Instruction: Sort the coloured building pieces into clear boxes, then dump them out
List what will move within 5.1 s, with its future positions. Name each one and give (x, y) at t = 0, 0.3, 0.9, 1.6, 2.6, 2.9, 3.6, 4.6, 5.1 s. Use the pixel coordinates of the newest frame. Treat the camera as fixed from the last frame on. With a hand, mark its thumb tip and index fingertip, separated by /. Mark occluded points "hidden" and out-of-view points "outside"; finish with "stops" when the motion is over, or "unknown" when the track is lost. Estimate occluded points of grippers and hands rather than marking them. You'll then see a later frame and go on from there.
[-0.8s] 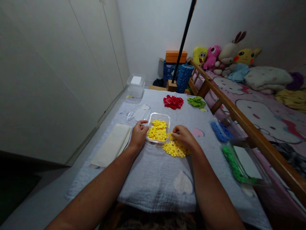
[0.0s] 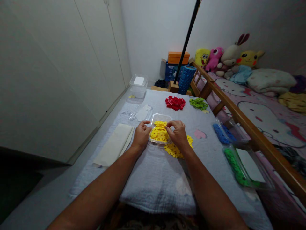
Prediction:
pile of yellow building pieces: (177, 148) (177, 148) (177, 148) (177, 148) (177, 148) (177, 148) (177, 148) (183, 141) (184, 138)
yellow flower-shaped piece: hidden hidden hidden (187, 138) (183, 130) (170, 125) hidden hidden hidden
right hand: (167, 127)/(166, 128) (164, 127)/(162, 128) (169, 127)/(166, 127) (190, 139)/(188, 138) (183, 129)/(186, 131) (173, 125)/(172, 126) (173, 126)/(171, 125) (172, 142)/(171, 139) (174, 135)/(174, 135)

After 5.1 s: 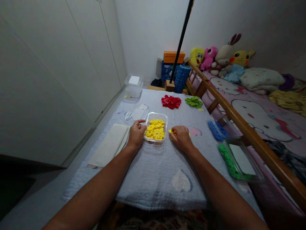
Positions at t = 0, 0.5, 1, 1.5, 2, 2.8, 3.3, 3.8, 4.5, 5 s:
yellow flower-shaped piece: (171, 131) (172, 122) (157, 127) hidden hidden hidden hidden hidden hidden hidden
yellow flower-shaped piece: hidden hidden hidden hidden hidden (181, 131) (162, 133) hidden hidden hidden
yellow flower-shaped piece: hidden hidden hidden hidden hidden hidden hidden hidden (174, 131) (172, 124)
right hand: (170, 133)/(171, 134) (174, 121)/(172, 124) (156, 131)/(155, 132) (174, 126)/(172, 125) (181, 140)/(182, 130) (182, 130)/(183, 130) (164, 131)/(164, 133) (172, 128)/(169, 127) (174, 132)/(174, 132) (175, 127)/(175, 127)

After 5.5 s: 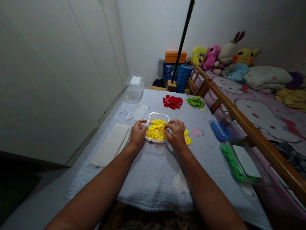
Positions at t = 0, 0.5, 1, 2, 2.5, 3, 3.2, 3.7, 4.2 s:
yellow flower-shaped piece: hidden hidden (171, 136) (164, 128) hidden hidden hidden hidden hidden
yellow flower-shaped piece: hidden hidden hidden hidden hidden (185, 131) (185, 131) (184, 131) (167, 125)
right hand: (166, 129)/(164, 128) (172, 128)/(169, 127) (170, 138)/(170, 135) (167, 129)/(164, 129) (176, 127)/(173, 127) (185, 131)/(185, 130) (185, 132)/(185, 131) (186, 128)/(183, 128) (171, 126)/(168, 127)

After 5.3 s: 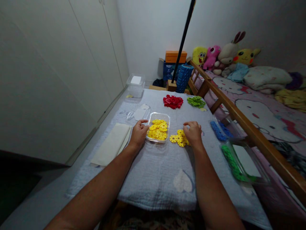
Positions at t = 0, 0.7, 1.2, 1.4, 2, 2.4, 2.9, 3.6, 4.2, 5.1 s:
yellow flower-shaped piece: (180, 132) (180, 131) (170, 122) (163, 121) (163, 123) hidden hidden hidden hidden hidden
yellow flower-shaped piece: hidden hidden hidden hidden hidden (180, 132) (179, 133) (164, 120) (159, 121) hidden
right hand: (185, 127)/(182, 126) (181, 128)/(183, 130) (172, 122)/(173, 124) (167, 120)/(167, 121) (167, 120)/(165, 120) (180, 129)/(179, 129) (180, 132)/(182, 132) (167, 119)/(167, 121) (160, 120)/(159, 121) unknown

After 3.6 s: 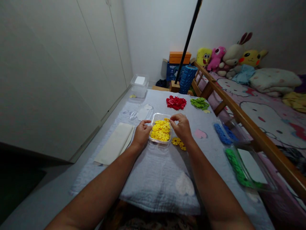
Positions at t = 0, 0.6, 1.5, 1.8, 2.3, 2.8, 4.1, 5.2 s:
yellow flower-shaped piece: hidden hidden hidden (185, 136) (181, 127) (162, 127) hidden hidden
yellow flower-shaped piece: (175, 141) (175, 141) (175, 141) (175, 141) (175, 141) hidden (175, 140) (166, 123)
right hand: (171, 120)/(170, 122) (163, 120)/(162, 121) unknown

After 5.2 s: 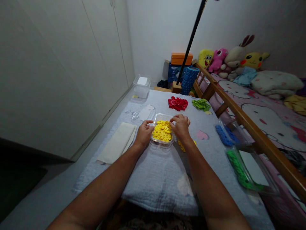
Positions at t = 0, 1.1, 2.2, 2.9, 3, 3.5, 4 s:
pile of yellow building pieces: (184, 146) (186, 143) (185, 137) stops
yellow flower-shaped piece: hidden hidden (186, 131) (162, 124) (162, 124) hidden hidden
right hand: (171, 123)/(169, 123) (185, 149)/(185, 140) (187, 130)/(188, 133) (165, 123)/(163, 122) (165, 123)/(164, 122) (184, 124)/(183, 124) (181, 135)/(182, 135)

